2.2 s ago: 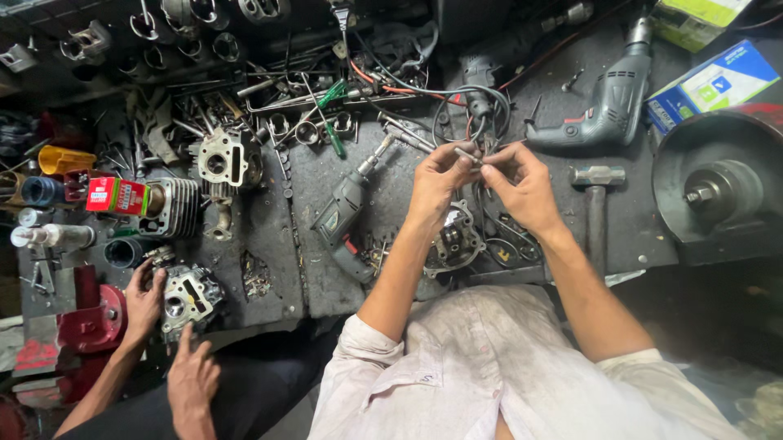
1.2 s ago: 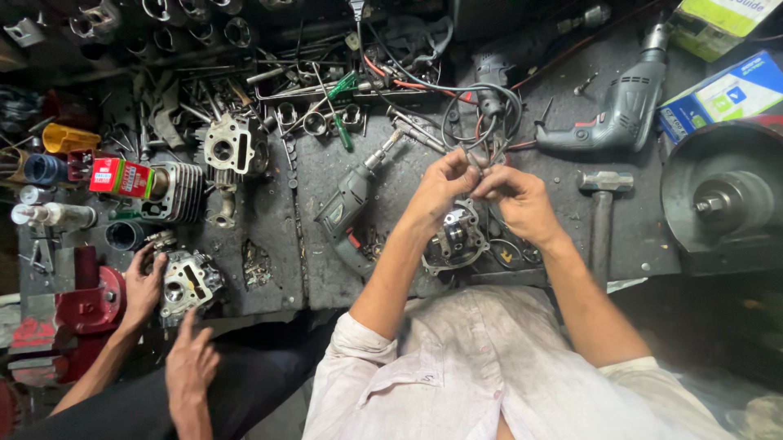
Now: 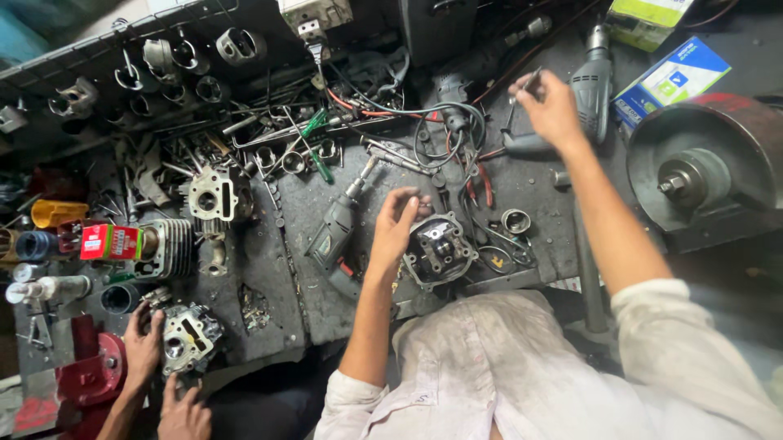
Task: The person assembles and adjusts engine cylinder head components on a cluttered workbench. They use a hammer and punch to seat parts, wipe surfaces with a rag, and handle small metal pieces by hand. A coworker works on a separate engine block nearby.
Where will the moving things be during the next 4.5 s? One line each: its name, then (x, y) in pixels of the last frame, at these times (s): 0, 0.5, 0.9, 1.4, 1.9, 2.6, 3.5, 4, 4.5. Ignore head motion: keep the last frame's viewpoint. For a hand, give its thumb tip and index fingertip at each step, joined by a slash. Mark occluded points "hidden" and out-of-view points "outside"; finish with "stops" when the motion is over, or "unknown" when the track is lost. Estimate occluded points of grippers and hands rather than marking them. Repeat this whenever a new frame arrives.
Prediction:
cylinder head with open rocker housing: (440, 249) (440, 249) (440, 249) (438, 243) (457, 230) (458, 235) (458, 235) (458, 235) (456, 229)
small metal valve guide: (422, 202) (412, 216) hidden hidden hidden (467, 180) (418, 201) (394, 211) (437, 186)
thin engine valve: hidden hidden (539, 86) (574, 108) (504, 165) (477, 194) (519, 135) (535, 112) (529, 105)
left hand: (416, 200)/(418, 191) (405, 217)/(410, 210) (430, 269)/(382, 225) (452, 262)/(421, 228) (466, 253)/(440, 214) (458, 185)/(468, 178) (200, 279)/(196, 270) (412, 214)/(399, 219) (449, 194)/(435, 183)
right hand: (517, 93)/(518, 83) (523, 81)/(525, 70) (532, 95)/(543, 75) (576, 108)/(578, 102) (504, 182)/(501, 149) (479, 191)/(481, 194) (509, 135)/(481, 121) (537, 103)/(542, 86) (477, 249)/(479, 265)

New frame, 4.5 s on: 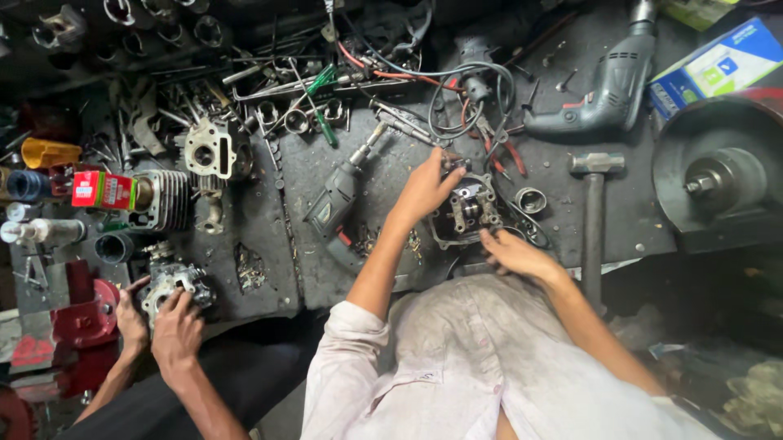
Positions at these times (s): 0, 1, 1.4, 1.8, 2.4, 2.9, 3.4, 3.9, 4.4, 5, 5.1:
cylinder head with open rocker housing: (466, 210) (468, 217) (475, 216) (434, 209) (473, 204) (468, 211) (470, 211) (463, 215) stops
small metal valve guide: (448, 163) (409, 222) hidden hidden hidden hidden hidden (455, 183) (462, 184) (464, 178) (465, 177)
left hand: (460, 172)/(446, 160) (431, 228)/(409, 227) (468, 226)/(434, 213) (430, 221)/(399, 217) (468, 210)/(432, 202) (460, 217)/(425, 213) (451, 216)/(419, 217) (442, 192)/(448, 171) (450, 196)/(449, 185) (448, 195)/(455, 188) (448, 197)/(457, 189)
right hand: (484, 231)/(484, 246) (482, 153)/(484, 143) (497, 205)/(507, 190) (454, 187)/(454, 166) (498, 186)/(503, 173) (493, 184)/(493, 176) (496, 184)/(494, 180) (472, 180)/(468, 175) (477, 176)/(473, 168) (482, 185)/(479, 180) (484, 186)/(481, 180)

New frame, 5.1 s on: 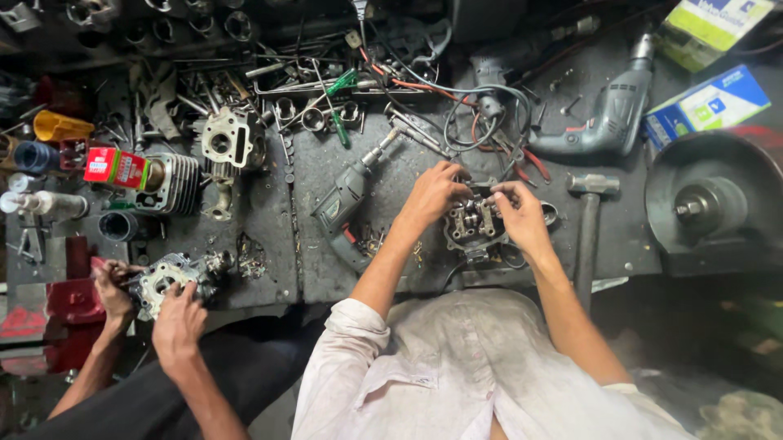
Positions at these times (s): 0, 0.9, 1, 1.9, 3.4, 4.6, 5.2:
left hand: (460, 204)/(470, 197) (464, 206)/(467, 194) (465, 206)/(468, 196) (429, 194)/(408, 172) (318, 177)/(322, 163) (123, 106)/(102, 96) (152, 78)/(137, 61)
right hand: (497, 196)/(494, 191) (519, 196)/(515, 192) (519, 198)/(514, 194) (519, 206)/(512, 192) (438, 204)/(429, 198) (428, 182)/(422, 177) (446, 203)/(443, 195)

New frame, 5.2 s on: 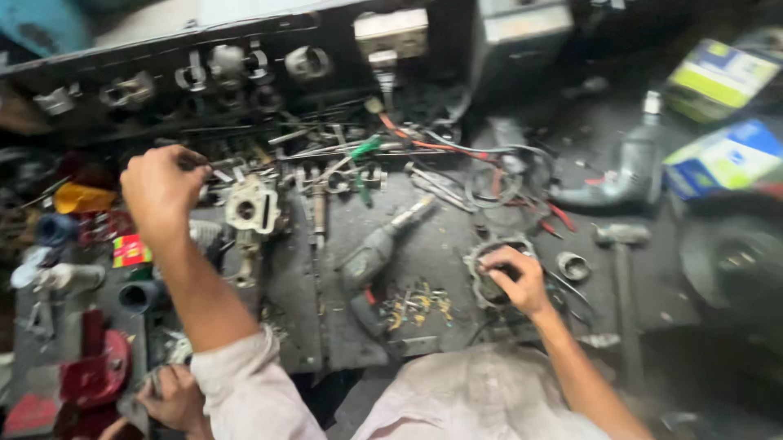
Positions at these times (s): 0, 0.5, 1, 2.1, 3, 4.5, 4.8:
steel sledge hammer: (625, 281) (625, 281) (625, 281) (625, 281) (625, 281) (644, 276) (671, 276)
cylinder head with open rocker housing: (502, 271) (502, 271) (502, 271) (513, 276) (527, 292) (541, 298) (541, 298)
long steel punch: (196, 163) (464, 219) (502, 211) (501, 211) (517, 228) (525, 229) (531, 228)
left hand: (205, 171)/(191, 156) (447, 209)/(470, 210) (523, 204)/(515, 210) (522, 204)/(516, 220) (540, 226)/(532, 244) (548, 232)/(535, 247) (553, 232)/(541, 247)
right hand: (494, 272)/(490, 264) (637, 267)/(637, 260) (654, 290)/(648, 288) (530, 289)/(548, 240) (540, 300)/(556, 250) (632, 289)/(650, 280) (663, 293)/(653, 275)

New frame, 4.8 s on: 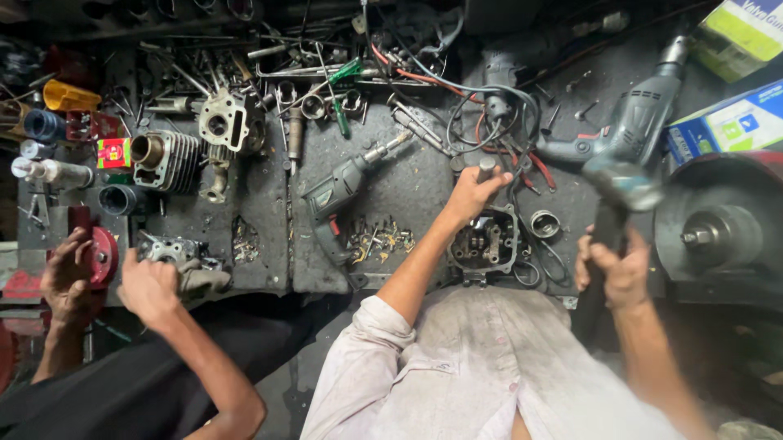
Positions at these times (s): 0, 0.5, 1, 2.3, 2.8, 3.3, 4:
steel sledge hammer: (609, 232) (589, 204) (577, 199) (564, 210) (572, 188) (570, 193) (572, 209)
right hand: (594, 247)/(594, 230) (571, 170)/(540, 186) (544, 169)/(521, 177) (526, 173)/(498, 182) (562, 160)/(519, 162) (553, 159)/(513, 174) (558, 186)/(519, 181)

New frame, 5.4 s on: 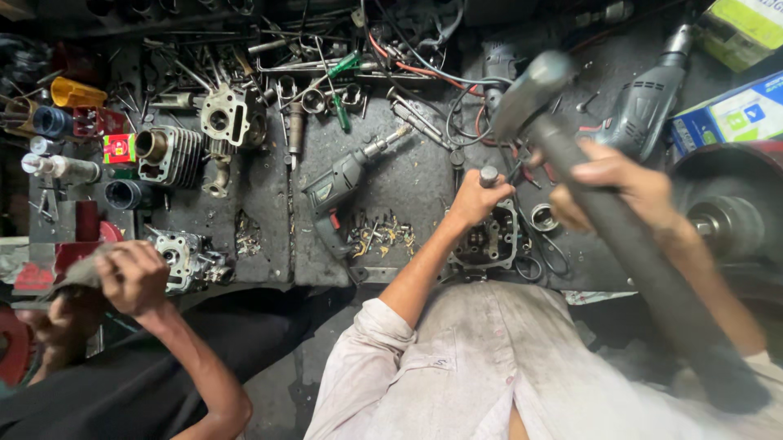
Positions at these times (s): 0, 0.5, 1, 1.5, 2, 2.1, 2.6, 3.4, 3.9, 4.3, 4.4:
steel sledge hammer: (593, 196) (561, 210) (586, 170) (626, 159) (567, 215) (574, 203) (560, 229) (608, 243) (629, 222) stops
long steel punch: (488, 178) (488, 182) (488, 182) (486, 178) (487, 184) (489, 181) (490, 187) (422, 170) (437, 162) stops
left hand: (512, 189)/(492, 198) (512, 189)/(508, 193) (510, 197)/(502, 200) (506, 194)/(495, 200) (510, 190)/(497, 202) (509, 190)/(495, 199) (509, 194)/(501, 195) (420, 180)/(414, 158) (429, 162)/(426, 151) (457, 243)/(449, 229) (457, 240)/(451, 229)
right hand: (592, 167)/(542, 163) (536, 180)/(507, 189) (577, 177)/(551, 149) (639, 160)/(586, 147) (542, 182)/(512, 190) (567, 179)/(530, 175) (532, 196)/(504, 196) (593, 260)/(621, 232) (602, 220)/(610, 210) (515, 225)/(529, 217) (513, 222)/(530, 212)

